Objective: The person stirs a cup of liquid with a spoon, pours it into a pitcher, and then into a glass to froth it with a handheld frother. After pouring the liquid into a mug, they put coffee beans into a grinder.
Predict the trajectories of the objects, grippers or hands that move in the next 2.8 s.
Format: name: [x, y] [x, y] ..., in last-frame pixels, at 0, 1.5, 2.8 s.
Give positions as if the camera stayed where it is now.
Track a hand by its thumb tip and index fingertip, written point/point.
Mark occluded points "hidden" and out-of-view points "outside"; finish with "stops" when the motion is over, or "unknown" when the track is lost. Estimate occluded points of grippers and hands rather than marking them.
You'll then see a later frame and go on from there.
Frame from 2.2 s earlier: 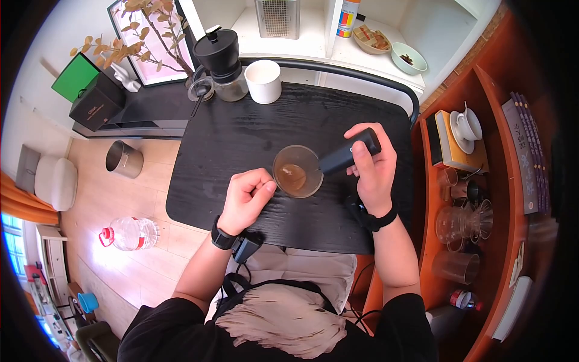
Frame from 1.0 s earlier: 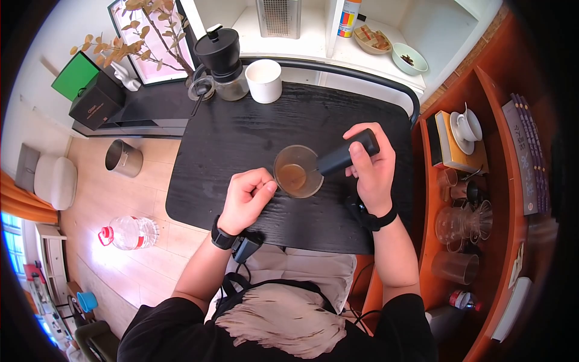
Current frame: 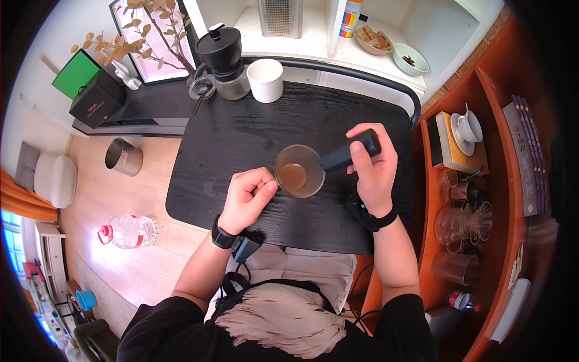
right hand: [347, 143]/[350, 136] [343, 144]/[339, 142] [337, 145]/[335, 144]

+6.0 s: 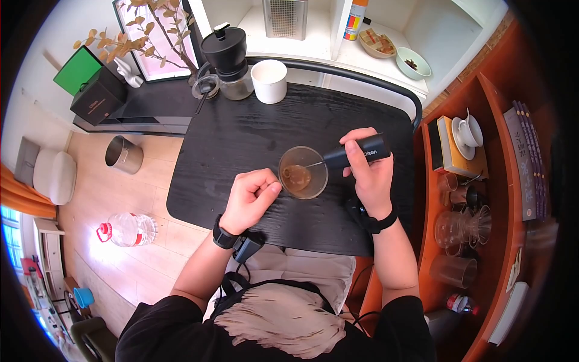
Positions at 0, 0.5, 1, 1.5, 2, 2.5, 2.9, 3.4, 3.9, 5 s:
clear glass cup with handle: [303, 173] [303, 174] [303, 173] [303, 173] [303, 173] [303, 171] [298, 168] [290, 162] [285, 150] [265, 170]
black handheld milk frother: [352, 153] [356, 158] [353, 161] [348, 163] [350, 161] [352, 158] [360, 149] [351, 152] [363, 146] [307, 153]
left hand: [279, 185]/[269, 193] [279, 185]/[270, 193] [279, 185]/[270, 193] [279, 186]/[271, 194] [279, 186]/[271, 194] [278, 184]/[270, 191] [271, 175]/[268, 188] [263, 164]/[268, 180] [261, 158]/[268, 175] [247, 187]/[250, 197]
right hand: [347, 140]/[345, 145] [349, 144]/[348, 148] [344, 151]/[345, 151] [338, 154]/[341, 153] [340, 152]/[343, 150] [345, 147]/[346, 147] [369, 133]/[355, 136] [363, 134]/[350, 138] [370, 133]/[357, 134] [333, 165]/[334, 141]

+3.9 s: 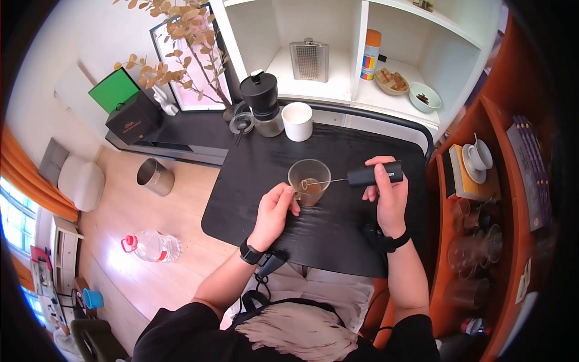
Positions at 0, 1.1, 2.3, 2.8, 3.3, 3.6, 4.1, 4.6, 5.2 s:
clear glass cup with handle: [309, 181] [292, 197] [291, 199] [290, 200] [287, 201] [291, 205] [293, 185] [308, 176] [323, 167]
black handheld milk frother: [369, 175] [327, 183] [323, 182] [323, 182] [323, 182] [329, 202] [364, 172] [382, 170] [395, 168]
white cup: [298, 121] [298, 121] [299, 123] [333, 160] [342, 187] stops
left hand: [289, 187]/[295, 202] [276, 211]/[278, 220] [277, 216]/[278, 222] [275, 216]/[278, 225] [268, 210]/[274, 223] [268, 212]/[272, 226] [268, 191]/[271, 207] [287, 181]/[286, 196] [306, 170]/[293, 181]
right hand: [378, 165]/[368, 166] [350, 194]/[351, 174] [288, 128]/[309, 99] [328, 177]/[335, 133] [325, 222]/[343, 161] [322, 213]/[322, 194] [376, 165]/[361, 163] [398, 160]/[381, 160] [411, 159]/[396, 159]

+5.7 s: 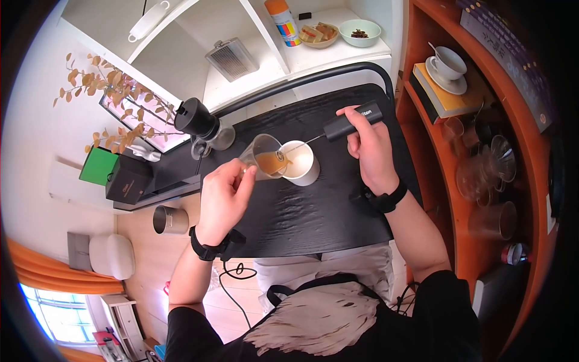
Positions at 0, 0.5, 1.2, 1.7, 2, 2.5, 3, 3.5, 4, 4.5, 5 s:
black handheld milk frother: [347, 124] [359, 120] [355, 124] stops
left hand: [253, 170]/[244, 181] [254, 169]/[243, 181] [256, 170]/[246, 178] [258, 171]/[247, 178] [261, 171]/[250, 178] [269, 177]/[259, 179] [272, 180]/[265, 179] [274, 183]/[264, 187] [272, 182]/[262, 185] stops
right hand: [350, 108]/[339, 115] [365, 105]/[354, 109] [356, 110]/[349, 113] [354, 113]/[347, 115] stops

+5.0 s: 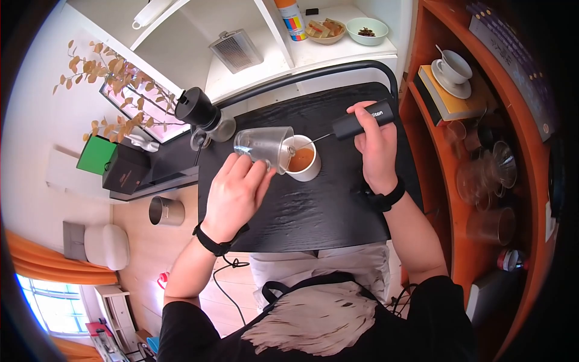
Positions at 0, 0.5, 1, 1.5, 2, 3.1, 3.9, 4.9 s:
clear glass cup with handle: [266, 148] [270, 145] [258, 160] [255, 176] [245, 170] [243, 132] [249, 67] [268, 57]
black handheld milk frother: [356, 122] [347, 124] [295, 143] [292, 151] [268, 123] [251, 82] [247, 32] [261, 28]
left hand: [271, 173]/[261, 174] [261, 164]/[254, 167] [246, 181]/[252, 189] [237, 192]/[247, 203] [227, 186]/[237, 197] [223, 142]/[233, 152] [236, 70]/[247, 77] [263, 63]/[268, 67]
right hand: [359, 108]/[351, 111] [348, 114]/[340, 110] [313, 153]/[306, 111] [314, 147]/[303, 123] [335, 125]/[320, 121] [337, 117]/[325, 121] stops

